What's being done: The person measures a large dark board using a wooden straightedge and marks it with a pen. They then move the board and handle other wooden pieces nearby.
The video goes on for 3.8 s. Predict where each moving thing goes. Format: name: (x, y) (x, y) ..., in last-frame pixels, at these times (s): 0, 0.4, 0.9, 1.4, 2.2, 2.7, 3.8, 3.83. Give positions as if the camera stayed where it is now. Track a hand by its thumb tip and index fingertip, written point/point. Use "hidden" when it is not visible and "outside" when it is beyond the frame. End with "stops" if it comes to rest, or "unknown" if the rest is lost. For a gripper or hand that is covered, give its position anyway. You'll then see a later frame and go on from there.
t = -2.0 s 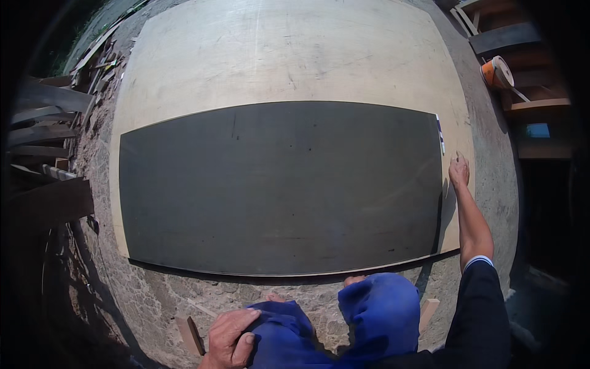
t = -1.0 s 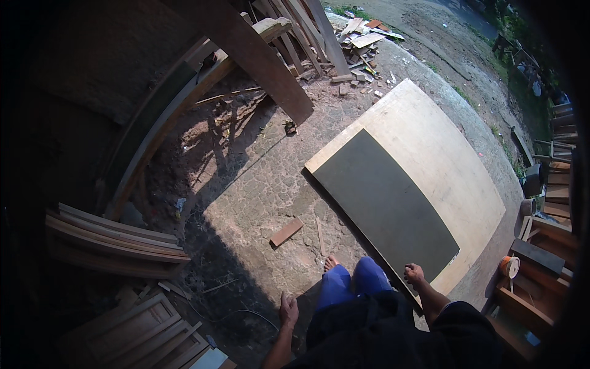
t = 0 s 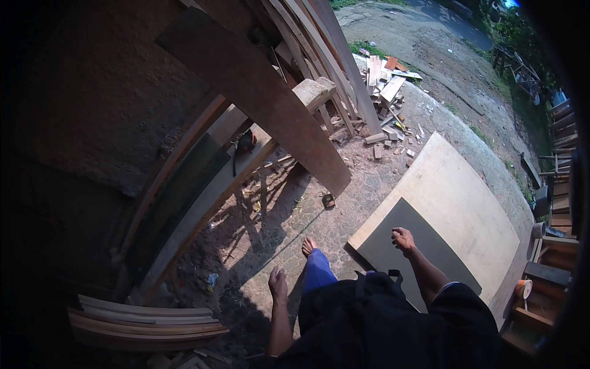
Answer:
long wooden straightedge with black tape bands: hidden (303, 44) (303, 44) (279, 23) (324, 15) (364, 64) (407, 278) (409, 282)
left hand: (282, 272)/(277, 267) (245, 200)/(237, 195) (266, 224)/(254, 221) (292, 196)/(281, 199) (281, 189)/(271, 182) (265, 101)/(258, 66) (387, 281)/(397, 289) (393, 286)/(403, 290)
right hand: (393, 234)/(391, 232) (366, 184)/(365, 183) (310, 50)/(313, 48) (287, 39)/(293, 28) (331, 17)/(331, 8) (355, 60)/(364, 45) (367, 326)/(387, 324) (361, 330)/(379, 329)

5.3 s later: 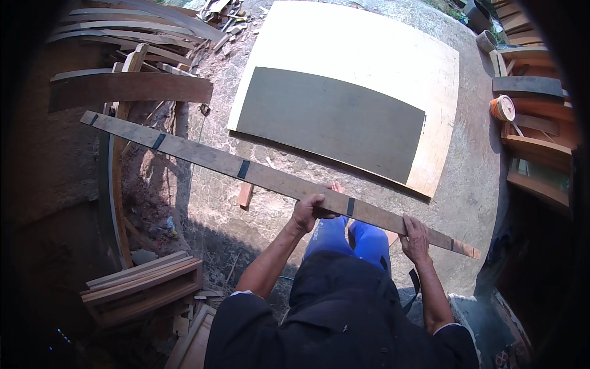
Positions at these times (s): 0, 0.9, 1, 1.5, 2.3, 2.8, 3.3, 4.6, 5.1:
long wooden straightedge with black tape bands: (290, 186) (319, 147) (320, 145) (335, 145) (370, 157) (366, 151) (340, 142) (372, 141) (356, 136)
left hand: (321, 196)/(329, 186) (336, 150)/(337, 153) (336, 149)/(336, 152) (330, 143)/(329, 145) (325, 137)/(323, 140) (327, 131)/(324, 138) (327, 135)/(326, 142) (322, 121)/(317, 130) (310, 122)/(301, 127)
right hand: (401, 236)/(406, 214) (395, 178)/(389, 164) (393, 176)/(387, 162) (384, 172)/(380, 161) (416, 184)/(417, 179) (418, 178)/(419, 173) (421, 179)/(420, 174) (413, 160)/(413, 151) (405, 161)/(408, 148)

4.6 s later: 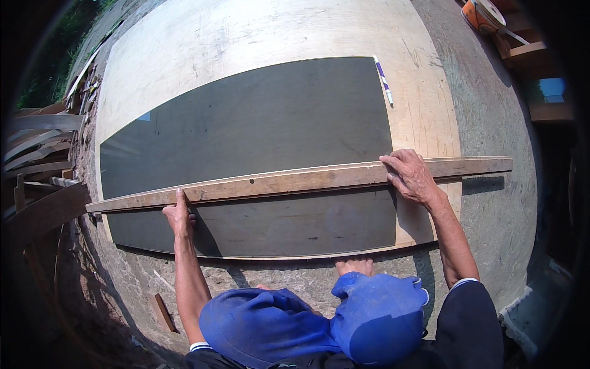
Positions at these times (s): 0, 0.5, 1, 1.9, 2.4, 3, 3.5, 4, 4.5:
long wooden straightedge with black tape bands: (281, 183) (244, 187) (207, 193) (235, 191) (268, 189) (266, 190) (214, 192) stops
left hand: (179, 188)/(184, 206) (170, 197)/(166, 209) (165, 186)/(145, 209) (161, 188)/(145, 206) (157, 188)/(143, 206) (158, 188)/(143, 206) (163, 187)/(145, 205) stops
right hand: (391, 178)/(384, 158) (375, 190)/(370, 157) (385, 189)/(376, 159) (382, 193)/(373, 161) (375, 193)/(369, 163) (376, 193)/(369, 162) (385, 190)/(375, 160) stops

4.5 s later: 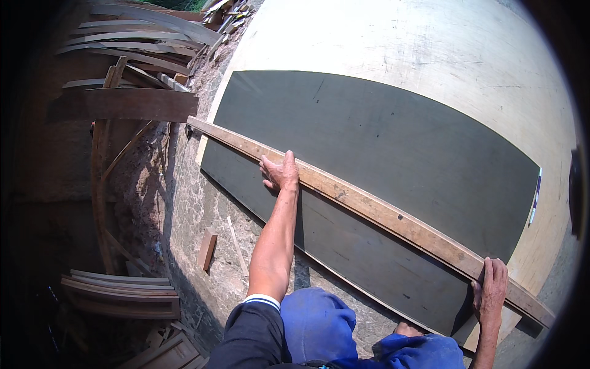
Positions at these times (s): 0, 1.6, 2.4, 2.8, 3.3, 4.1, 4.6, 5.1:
long wooden straightedge with black tape bands: (346, 195) hidden (358, 202) (371, 210) (398, 225) (383, 223) (359, 203) (358, 203)

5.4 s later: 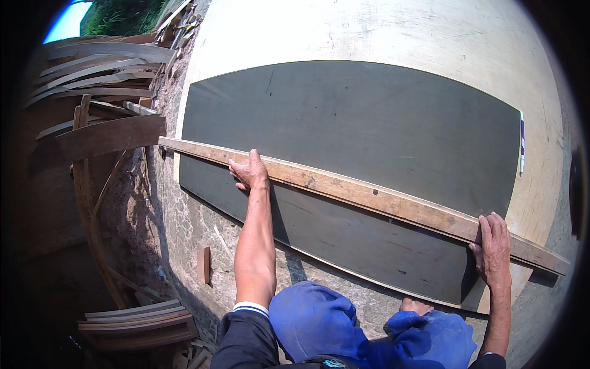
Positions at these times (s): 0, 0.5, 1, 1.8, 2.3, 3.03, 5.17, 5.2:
long wooden straightedge with black tape bands: (332, 185) (333, 185) (374, 202) (372, 197) (271, 168) stops
right hand: (479, 249)/(484, 218) (477, 248)/(484, 218) (469, 249)/(480, 219) (420, 286)/(427, 262) (448, 368)/(439, 344) outside/(375, 362) outside outside

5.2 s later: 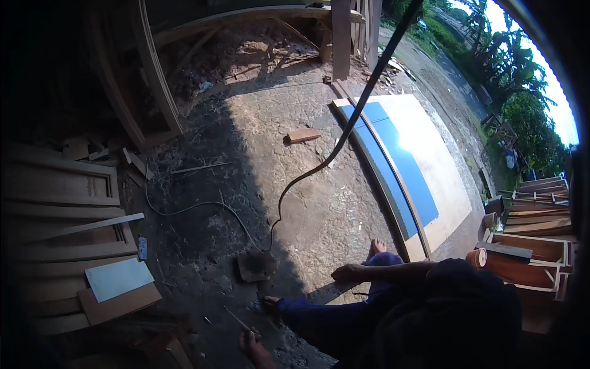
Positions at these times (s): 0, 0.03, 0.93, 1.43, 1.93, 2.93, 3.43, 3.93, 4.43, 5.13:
long wooden straightedge with black tape bands: (387, 155) (387, 155) (387, 155) (387, 155) (383, 164) (376, 147) (375, 146) (375, 146) (374, 144) (368, 138)
pen-shaped metal glass cutter: (242, 324) (259, 309) (441, 197) (420, 185) (414, 177) (398, 159) (395, 158) (393, 158) (392, 158) (376, 128)
left hand: (237, 340)/(234, 335) (261, 329)/(257, 323) (386, 182)/(376, 181) (384, 151)/(374, 139) (380, 153)/(373, 138) (376, 145)/(370, 131) (376, 146)/(368, 132) (377, 146)/(369, 132) (378, 146)/(370, 132) (379, 148)/(372, 136)
right hand: (342, 283)/(337, 280) (338, 280)/(334, 278) (440, 193)/(438, 200) (419, 182)/(417, 186) (420, 176)/(412, 174) (395, 154)/(393, 155) (391, 155)/(390, 154) (390, 154)/(389, 155) (389, 156)/(388, 155) (373, 125)/(371, 126)

